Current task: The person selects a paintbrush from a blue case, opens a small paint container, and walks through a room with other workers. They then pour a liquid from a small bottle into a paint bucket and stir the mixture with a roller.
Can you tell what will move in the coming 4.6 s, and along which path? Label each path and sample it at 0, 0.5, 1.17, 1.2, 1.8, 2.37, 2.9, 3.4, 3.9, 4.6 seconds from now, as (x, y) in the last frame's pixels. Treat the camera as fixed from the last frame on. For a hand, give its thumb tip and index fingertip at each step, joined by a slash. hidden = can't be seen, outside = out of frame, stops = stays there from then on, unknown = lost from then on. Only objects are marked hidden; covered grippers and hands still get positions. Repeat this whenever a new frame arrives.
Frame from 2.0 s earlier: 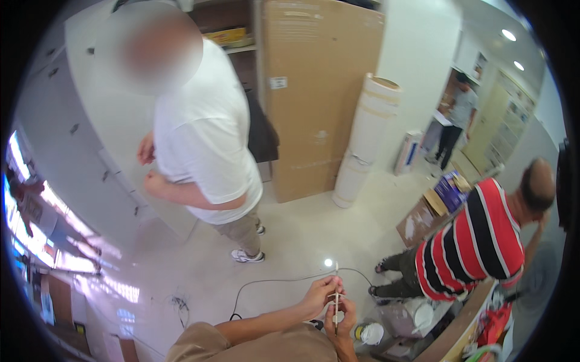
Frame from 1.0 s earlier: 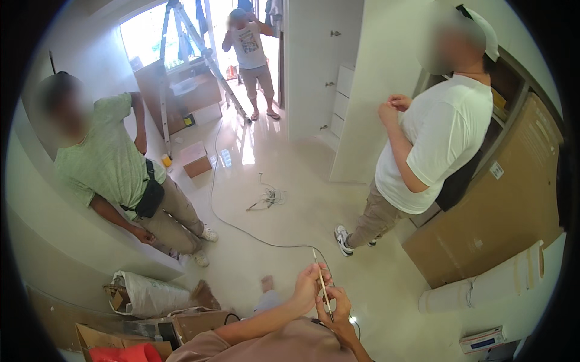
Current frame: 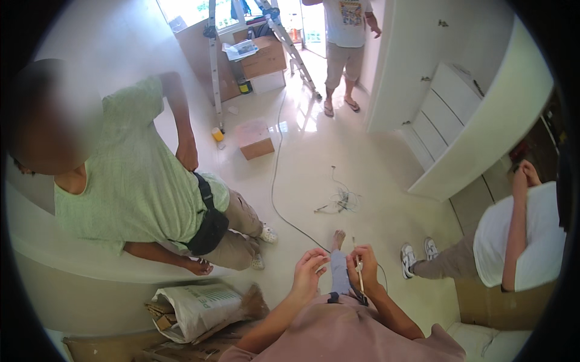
thin white paintbrush: (359, 273) (364, 158) hidden hidden hidden (239, 102) (219, 134) (223, 115) (229, 104) (235, 105)
small yellow paint container: (217, 135) (217, 135) (217, 135) (217, 135) (217, 135) (217, 135) (218, 136) (221, 122) (233, 110) (239, 111)
white container lid: (217, 131) (217, 131) (217, 131) (217, 131) (217, 131) (217, 131) (216, 136) (222, 119) (230, 106) (234, 106)
left hand: (318, 255)/(321, 249) (276, 233)/(274, 235) (274, 151)/(273, 154) (272, 144)/(273, 147) (268, 123)/(268, 125) (277, 137)/(278, 139) (270, 111)/(270, 113) (246, 117)/(241, 124) (239, 107)/(231, 115) (243, 109)/(236, 115)
right hand: (349, 257)/(353, 253) (346, 146)/(355, 151) (365, 163)/(370, 166) (366, 159)/(370, 162) (327, 94)/(330, 96) (240, 109)/(237, 106) (220, 140)/(217, 133) (228, 121)/(220, 119) (238, 105)/(227, 109) (241, 106)/(234, 110)

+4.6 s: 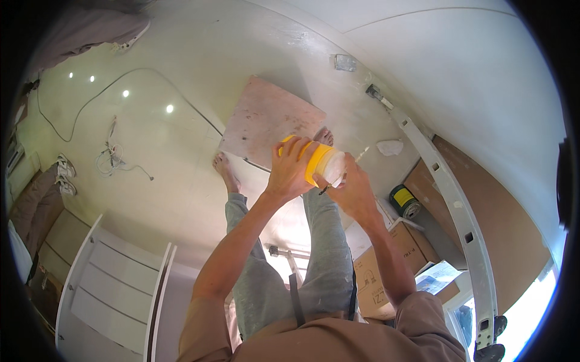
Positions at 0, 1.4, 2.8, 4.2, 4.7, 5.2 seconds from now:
thin white paintbrush: (344, 170) (376, 151) (412, 195) (400, 201) hidden hidden
small yellow paint container: (310, 161) (339, 139) (334, 168) (365, 173) (364, 167) (348, 89)
white container lid: (334, 168) (367, 146) (395, 184) (388, 183) (382, 173) (365, 94)
left hand: (318, 174)/(317, 145) (342, 151)/(342, 120) (335, 188)/(337, 139) (364, 187)/(376, 151) (360, 177)/(370, 148) (339, 111)/(341, 85)
right hand: (316, 182)/(340, 155) (352, 167)/(372, 124) (381, 212)/(399, 162) (379, 204)/(391, 158) (368, 191)/(384, 151) (359, 101)/(373, 85)

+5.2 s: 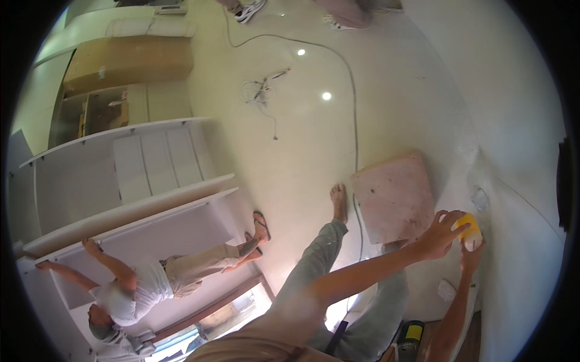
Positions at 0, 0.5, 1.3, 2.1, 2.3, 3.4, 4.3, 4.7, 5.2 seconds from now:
thin white paintbrush: hidden hidden hidden hidden hidden (249, 90) (223, 95) hidden hidden
left hand: (448, 240)/(466, 224) (299, 238)/(298, 228) (276, 232)/(278, 226) (204, 195)/(208, 194) (188, 180)/(192, 179) (66, 235)/(66, 236) (95, 217)/(92, 217) (108, 225)/(109, 226) (141, 239)/(141, 240)
right hand: (463, 240)/(482, 237) (466, 225)/(483, 229) (342, 201)/(348, 184) (178, 134)/(182, 131) (179, 128)/(184, 125) (249, 100)/(257, 95) (224, 108)/(229, 106) (226, 113)/(229, 107) (218, 109)/(221, 104)

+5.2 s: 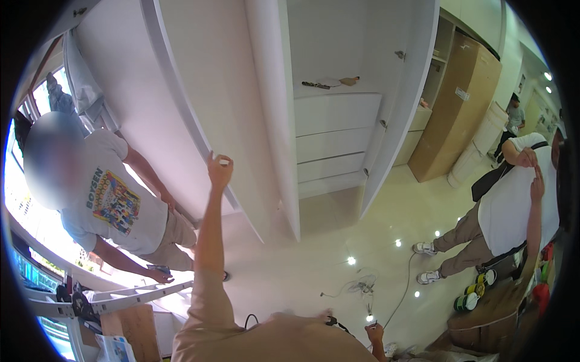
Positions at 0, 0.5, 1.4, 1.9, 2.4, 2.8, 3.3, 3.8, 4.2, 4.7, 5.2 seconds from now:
thin white paintbrush: hidden hidden outside (416, 346) (414, 266) (438, 202) (465, 133) (461, 117) (452, 112) (448, 108) (444, 108)
left hand: (232, 163)/(229, 162) (288, 313)/(281, 313) (346, 318)/(342, 317) (415, 330)/(408, 340) (420, 257)/(421, 262) (421, 201)/(419, 213) (413, 174)/(414, 179) (420, 131)/(421, 134) (406, 114)/(406, 120) (418, 118)/(419, 120) (437, 110)/(439, 115)
right hand: (365, 327)/(368, 329) outside outside (421, 340)/(417, 339) (429, 273)/(433, 271) (443, 198)/(438, 198) (471, 131)/(462, 131) (459, 113)/(456, 117) (449, 112)/(449, 112) (445, 108)/(445, 107) (444, 110)/(441, 105)

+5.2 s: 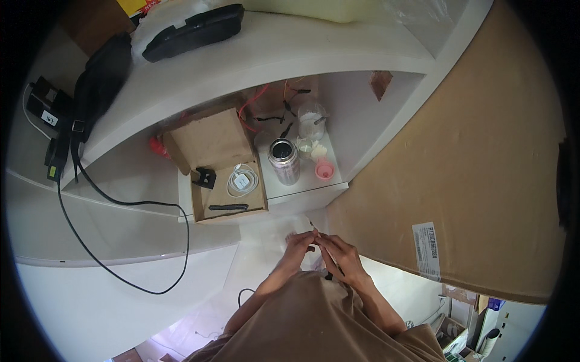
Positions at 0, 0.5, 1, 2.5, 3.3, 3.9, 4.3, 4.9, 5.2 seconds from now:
thin white paintbrush: (324, 246) (349, 247) (344, 239) (455, 318) (498, 282) (512, 215) (518, 201) hidden hidden
left hand: (314, 231)/(322, 238) (322, 209)/(326, 206) (319, 211)/(318, 212) (435, 290)/(431, 287) (501, 267)/(497, 273) (515, 210)/(513, 212) (519, 200)/(518, 203) (494, 198)/(490, 197) (496, 196)/(492, 194)
right hand: (325, 250)/(319, 238) (339, 238)/(344, 238) (339, 224)/(344, 229) (460, 308)/(463, 307) (501, 285)/(506, 279) (518, 241)/(517, 242) (520, 226)/(519, 228) (525, 218)/(525, 216) (526, 203)/(525, 202)

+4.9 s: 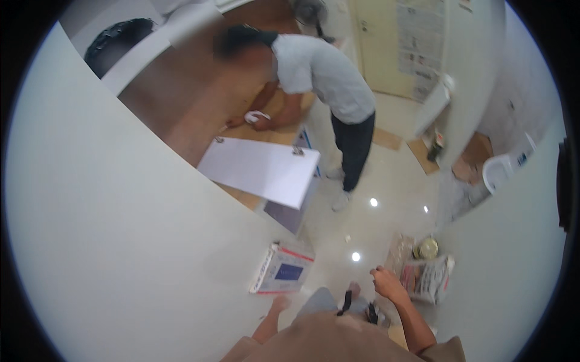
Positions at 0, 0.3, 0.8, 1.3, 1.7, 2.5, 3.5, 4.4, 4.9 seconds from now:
thin white paintbrush: hidden hidden hidden hidden (343, 156) (345, 164) (354, 191) (307, 322) outside
left hand: (292, 302)/(287, 304) (304, 283)/(299, 283) (343, 232)/(340, 236) (356, 167)/(355, 166) (342, 154)/(337, 158) (335, 169)/(341, 169) (339, 206)/(341, 196) (302, 335)/(302, 329) outside
right hand: (376, 281)/(371, 276) (359, 249)/(355, 248) (366, 208)/(369, 210) (370, 164)/(367, 163) (356, 157)/(354, 160) (363, 157)/(356, 160) (350, 197)/(347, 202) (309, 328)/(307, 328) outside

